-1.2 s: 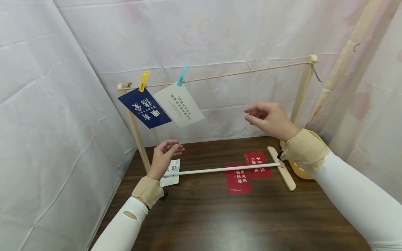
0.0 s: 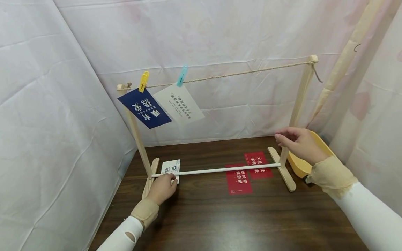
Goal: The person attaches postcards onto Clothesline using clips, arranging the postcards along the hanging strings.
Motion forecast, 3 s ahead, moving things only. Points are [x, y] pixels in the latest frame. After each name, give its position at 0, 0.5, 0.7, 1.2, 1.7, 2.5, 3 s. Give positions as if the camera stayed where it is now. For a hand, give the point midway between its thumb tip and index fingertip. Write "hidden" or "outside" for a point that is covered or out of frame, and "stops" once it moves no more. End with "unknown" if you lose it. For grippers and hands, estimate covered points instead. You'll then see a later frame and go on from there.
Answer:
white postcard with large dark characters: [170, 172] [170, 172] [172, 173] [186, 175] [200, 180] [207, 193] [207, 191]
left hand: [174, 182] [173, 187] [174, 189] [184, 192] [190, 197] [203, 194] [205, 194]
right hand: [276, 137] [288, 141] [293, 140] [301, 142] [302, 142] stops

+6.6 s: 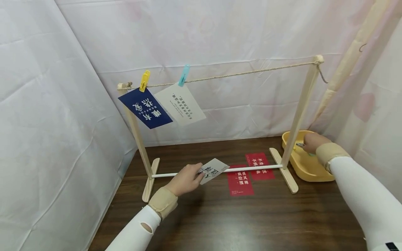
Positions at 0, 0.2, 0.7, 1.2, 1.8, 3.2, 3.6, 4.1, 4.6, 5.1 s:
white postcard with large dark characters: [211, 171] [211, 168] [211, 160] [210, 152] [210, 146] [212, 133] [214, 129] [216, 125] [217, 119] [219, 112]
gray clothespin: [300, 145] [300, 145] [301, 146] [305, 149] [307, 147] [309, 140] [309, 140] [308, 140] [305, 139] [300, 138]
left hand: [204, 175] [205, 171] [206, 162] [206, 154] [207, 151] [207, 137] [210, 133] [212, 129] [213, 124] [215, 117]
right hand: [308, 149] [307, 148] [307, 147] [307, 146] [307, 144] [310, 137] [310, 136] [309, 138] [306, 137] [301, 136]

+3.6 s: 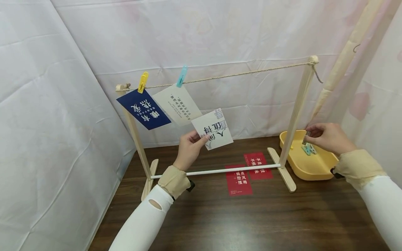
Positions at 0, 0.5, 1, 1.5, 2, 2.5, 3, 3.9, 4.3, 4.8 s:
white postcard with large dark characters: [212, 130] [214, 125] [215, 120] [217, 112] [216, 105] [214, 103] stops
gray clothespin: [305, 139] [305, 139] [302, 138] [297, 137] [290, 137] [287, 133] [283, 129] [276, 115] [270, 108] [264, 99]
left hand: [208, 134] [210, 129] [212, 125] [213, 118] [212, 111] [210, 108] stops
right hand: [307, 136] [306, 137] [303, 136] [298, 136] [293, 136] [289, 133] [284, 130] [279, 116] [273, 108] [267, 98]

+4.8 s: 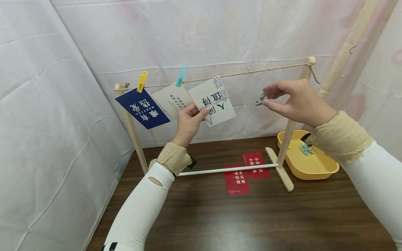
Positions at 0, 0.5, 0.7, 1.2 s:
gray clothespin: [262, 99] [255, 91] [252, 88] [247, 81]
right hand: [265, 98] [259, 87] [256, 85] [250, 78]

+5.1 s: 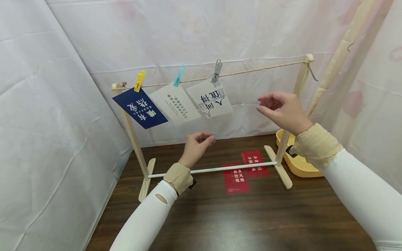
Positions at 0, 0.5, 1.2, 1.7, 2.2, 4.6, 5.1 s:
red postcard with white text: [236, 178] [236, 178] [236, 178] [236, 175] [235, 175] [227, 190] [225, 188]
left hand: [214, 138] [224, 153] [235, 180] [240, 186] [239, 188] [225, 191] [226, 185]
right hand: [258, 105] [269, 117] [285, 134] [290, 143] [292, 142] [282, 141] unknown

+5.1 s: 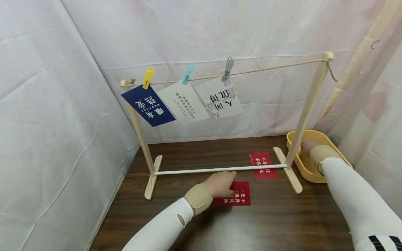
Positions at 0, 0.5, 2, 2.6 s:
red postcard with white text: [231, 194] [231, 194] [232, 180] [234, 177]
left hand: [233, 190] [235, 194] [234, 178] [236, 173]

